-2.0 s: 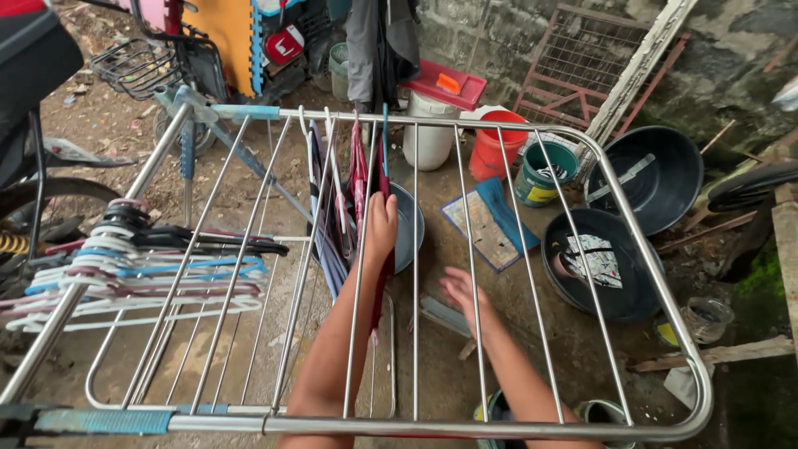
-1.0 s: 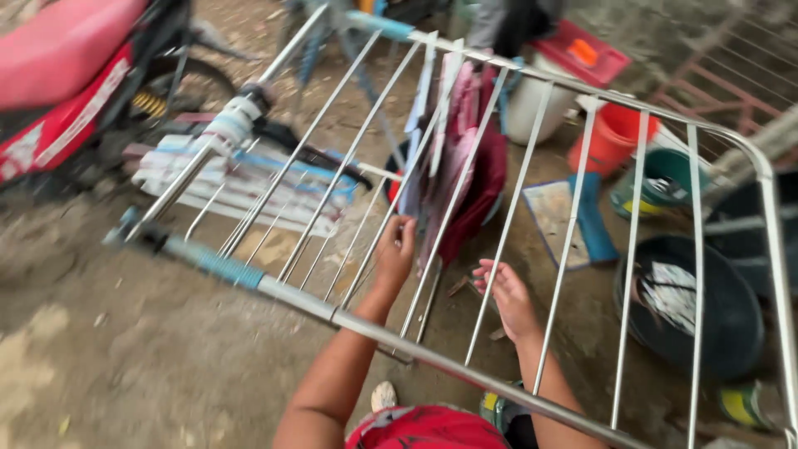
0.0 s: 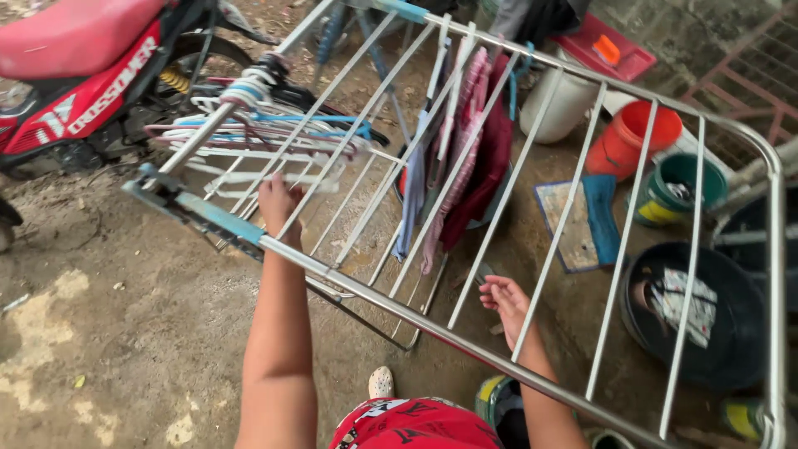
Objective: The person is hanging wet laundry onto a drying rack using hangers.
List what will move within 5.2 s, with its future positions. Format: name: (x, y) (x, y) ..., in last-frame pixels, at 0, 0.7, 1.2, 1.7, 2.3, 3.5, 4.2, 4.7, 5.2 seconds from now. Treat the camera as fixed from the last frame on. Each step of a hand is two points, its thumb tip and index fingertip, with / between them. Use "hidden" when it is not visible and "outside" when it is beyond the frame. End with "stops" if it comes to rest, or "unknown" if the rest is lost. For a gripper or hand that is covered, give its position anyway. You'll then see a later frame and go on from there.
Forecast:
white plastic hanger: (268, 185) (397, 237) (558, 406) outside outside outside outside outside outside
dark brown shirt: hidden (491, 372) (491, 372) (516, 385) (515, 382) (635, 398) (646, 403) (668, 403) (672, 418)
left hand: (276, 173)/(283, 177) (412, 285)/(405, 277) (530, 379)/(528, 383) (524, 388)/(520, 371) (524, 384)/(519, 365) (640, 396)/(638, 371) (684, 391)/(678, 376) (669, 436)/(658, 408) (642, 379)/(650, 365)
right hand: (495, 287)/(487, 280) (567, 324)/(564, 317) (586, 405)/(597, 399) outside (585, 448)/(571, 436) (701, 403)/(697, 405) (735, 412)/(731, 420) (758, 419)/(752, 418) outside

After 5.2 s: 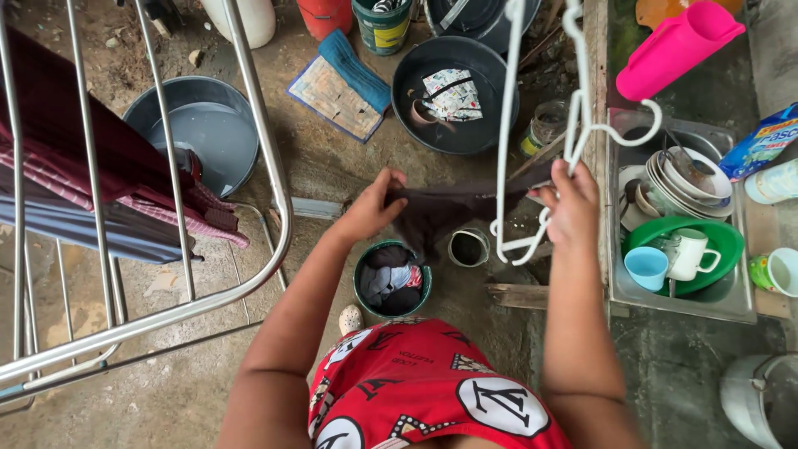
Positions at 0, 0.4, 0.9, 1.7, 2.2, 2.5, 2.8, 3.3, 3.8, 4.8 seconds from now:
white plastic hanger: (549, 131) (559, 139) (503, 182) (487, 215) (475, 211) (516, 216) (518, 212) (428, 186) (448, 167) (475, 161)
dark brown shirt: (449, 212) (446, 228) (458, 229) (434, 214) (434, 223) (436, 203) (428, 206) (425, 230) (436, 201) (432, 206)
left hand: (403, 200)/(402, 182) (383, 197)/(380, 196) (378, 204)/(368, 192) (376, 169)/(361, 140) (409, 177)/(405, 170) (418, 166)/(428, 155) (413, 166)/(426, 153) (345, 176)/(354, 163) (355, 163)/(366, 140) (349, 136)/(347, 121)
right hand: (558, 160)/(553, 164) (580, 191)/(584, 178) (556, 218)/(540, 216) (544, 235)/(547, 223) (540, 208)/(527, 203) (492, 208)/(516, 184) (491, 213)/(506, 191) (536, 202)/(526, 196) (568, 168)/(578, 169) (542, 183)/(550, 179)

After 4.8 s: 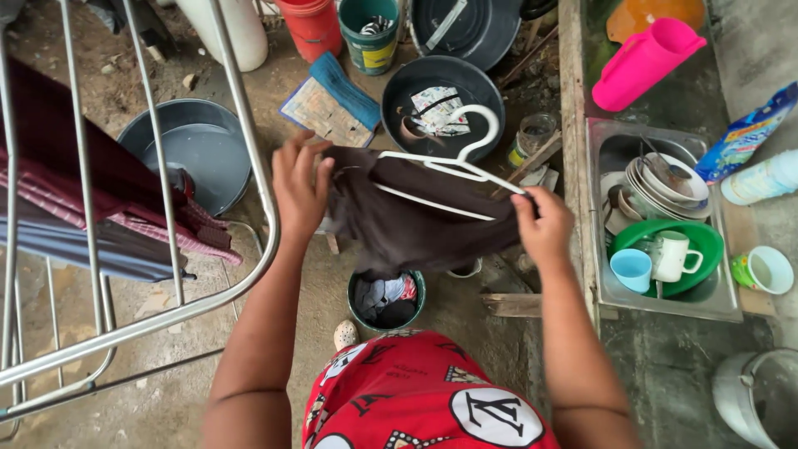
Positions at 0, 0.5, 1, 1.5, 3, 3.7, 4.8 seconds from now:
white plastic hanger: (449, 177) (461, 209) (468, 190) (479, 170) (450, 160) (443, 177) (561, 175)
dark brown shirt: (411, 222) (428, 238) (440, 245) (453, 232) (412, 202) (433, 223) (469, 235)
left hand: (324, 158)/(322, 144) (357, 162)/(364, 162) (379, 146)/(384, 137) (405, 162)/(408, 150) (379, 224)/(385, 232) (431, 252)/(431, 248) (239, 260)/(248, 257)
right hand: (515, 194)/(522, 191) (530, 223)/(536, 216) (531, 218)/(539, 213) (554, 196)/(561, 194) (459, 233)/(457, 232) (438, 253)/(442, 243) (570, 222)/(566, 211)

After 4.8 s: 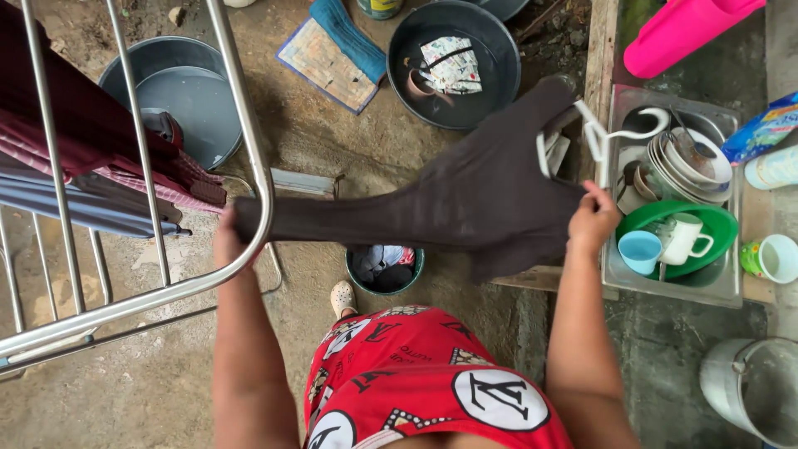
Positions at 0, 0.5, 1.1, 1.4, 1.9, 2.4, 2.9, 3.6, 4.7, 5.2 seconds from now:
white plastic hanger: (589, 143) (515, 110) (395, 109) (354, 107) (230, 158) (23, 40) outside outside stops
dark brown shirt: (480, 200) (455, 194) (398, 151) (363, 151) (233, 202) (109, 170) (69, 55) (46, 126) stops
left hand: (237, 206)/(247, 202) (292, 233)/(286, 231) (366, 199)/(355, 195) (331, 200)/(320, 206) (240, 204)/(235, 213) (93, 110)/(102, 125) (118, 60)/(120, 76) (29, 211)/(26, 209) outside (66, 323)/(78, 316)
right hand: (588, 194)/(585, 183) (532, 167)/(527, 162) (361, 172)/(368, 165) (340, 182)/(336, 160) (364, 158)/(359, 149) (360, 163)/(355, 157) (355, 169)/(348, 164) (340, 170)/(334, 166) (356, 185)/(351, 184) (343, 207)/(338, 206)

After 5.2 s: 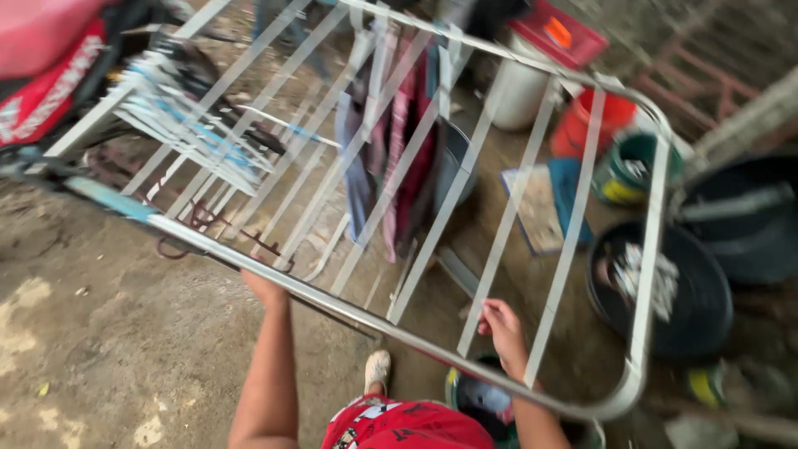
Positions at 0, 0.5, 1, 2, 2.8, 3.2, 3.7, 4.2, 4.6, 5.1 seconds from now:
pink plastic hanger: (212, 231) (228, 215) (211, 216) (265, 271) (393, 292) (485, 354) (487, 391) (524, 386) (559, 404) (611, 328)
small black garment: hidden hidden hidden hidden (443, 367) (443, 367) (443, 367) (464, 368) (464, 365) (539, 307)
left hand: (253, 253)/(260, 254) (236, 246)/(248, 247) (218, 243)/(223, 249) (343, 307)/(334, 301) (399, 305)/(400, 310) (455, 341)/(450, 344) (457, 323)/(457, 322) (482, 368)/(496, 366) (466, 352)/(472, 348) (532, 319)/(547, 301)
right hand: (488, 307)/(482, 303) (530, 345)/(524, 340) (530, 351)/(524, 346) (460, 324)/(456, 319) (506, 352)/(501, 350) (510, 367)/(525, 337) (494, 403)/(489, 407) (505, 394)/(499, 395) (518, 384)/(512, 378) (565, 337)/(561, 330)

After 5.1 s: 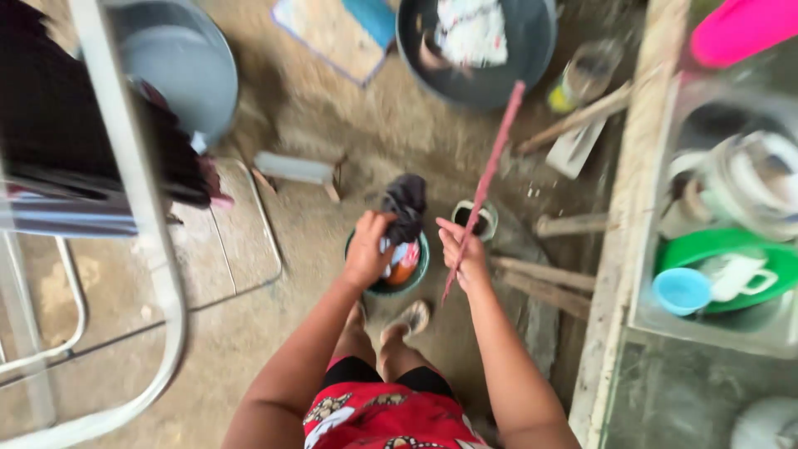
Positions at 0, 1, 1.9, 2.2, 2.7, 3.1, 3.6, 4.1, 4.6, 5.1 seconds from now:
pink plastic hanger: (486, 185) (525, 171) (543, 240) (530, 234) (519, 249) (457, 266) (398, 231) (437, 280) (421, 321) (423, 344)
small black garment: (404, 206) (412, 251) (425, 315) (411, 320) (422, 308) (379, 288) (385, 331) (389, 292) (290, 247) (274, 278)
left hand: (390, 248)/(392, 218) (314, 234)/(315, 239) (367, 313)/(378, 300) (362, 317)/(368, 305) (378, 311)/(379, 304) (345, 268)/(348, 262) (401, 360)/(410, 341) (337, 291)/(348, 274) (332, 278)/(347, 256) (346, 295)/(363, 273)
right hand: (441, 235)/(437, 223) (508, 260)/(500, 249) (570, 300)/(539, 302) (559, 306)/(538, 311) (557, 329)/(534, 323) (512, 339)/(506, 333) (435, 319)/(434, 305) (499, 348)/(488, 323) (478, 367)/(478, 342) (437, 398)/(450, 403)

